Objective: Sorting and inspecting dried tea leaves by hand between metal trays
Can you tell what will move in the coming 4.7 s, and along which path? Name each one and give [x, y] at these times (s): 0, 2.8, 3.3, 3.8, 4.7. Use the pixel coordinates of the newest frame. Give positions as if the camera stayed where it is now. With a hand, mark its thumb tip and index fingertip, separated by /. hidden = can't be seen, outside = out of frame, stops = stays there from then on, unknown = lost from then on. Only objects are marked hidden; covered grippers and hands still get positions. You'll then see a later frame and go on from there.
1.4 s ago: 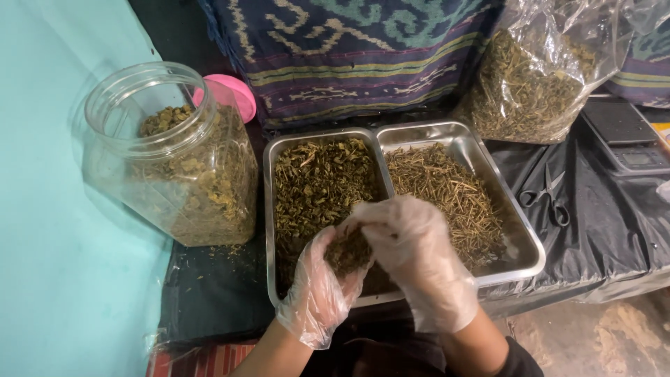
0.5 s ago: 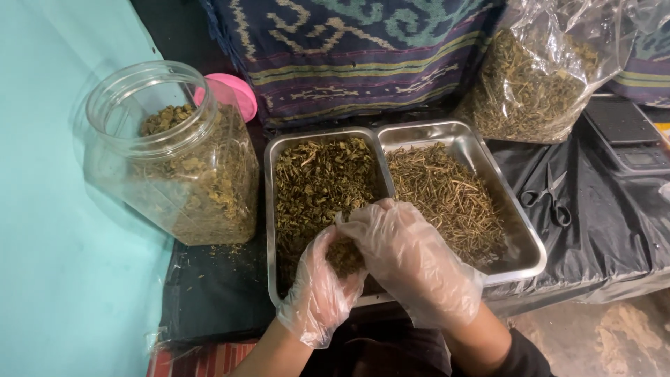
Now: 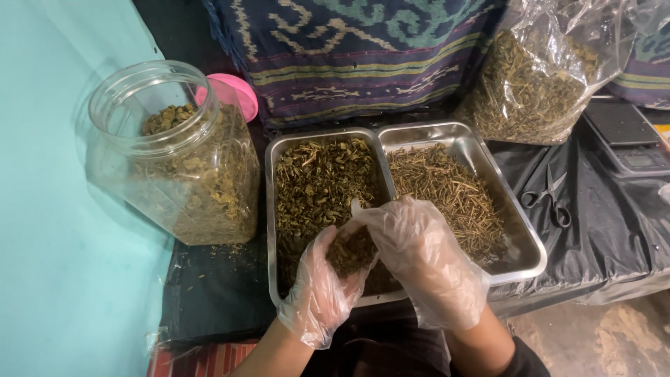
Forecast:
left hand: [332, 227]/[356, 229] [332, 227]/[360, 215] [332, 226]/[360, 217] [355, 249]/[354, 230] [331, 229]/[363, 216]
right hand: [370, 221]/[359, 226] [377, 249]/[376, 249] [395, 222]/[380, 229] [387, 221]/[370, 208] [372, 250]/[375, 265]

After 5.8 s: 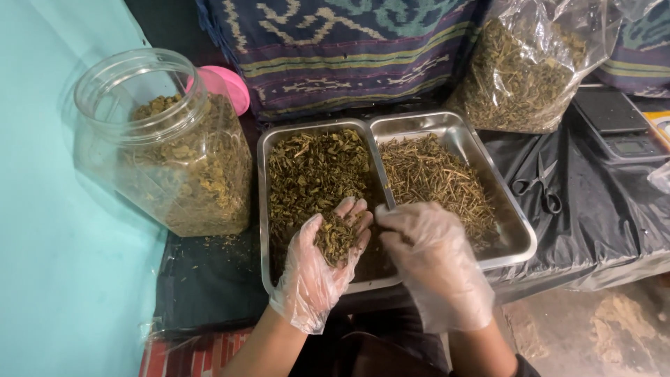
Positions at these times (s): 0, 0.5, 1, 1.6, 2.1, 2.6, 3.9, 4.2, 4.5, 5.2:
left hand: [320, 216]/[351, 201] [323, 216]/[344, 211] [322, 218]/[348, 202] [321, 220]/[350, 203] [320, 219]/[350, 204] [323, 218]/[350, 205] [320, 220]/[343, 216] [321, 219]/[350, 207] stops
right hand: [386, 234]/[376, 217] [349, 224]/[341, 212] [364, 241]/[355, 235] [361, 240]/[357, 238] [384, 214]/[380, 207] [380, 227]/[370, 222] [405, 197]/[367, 208] [363, 215]/[363, 234] [411, 201]/[416, 186] [363, 223]/[360, 234]

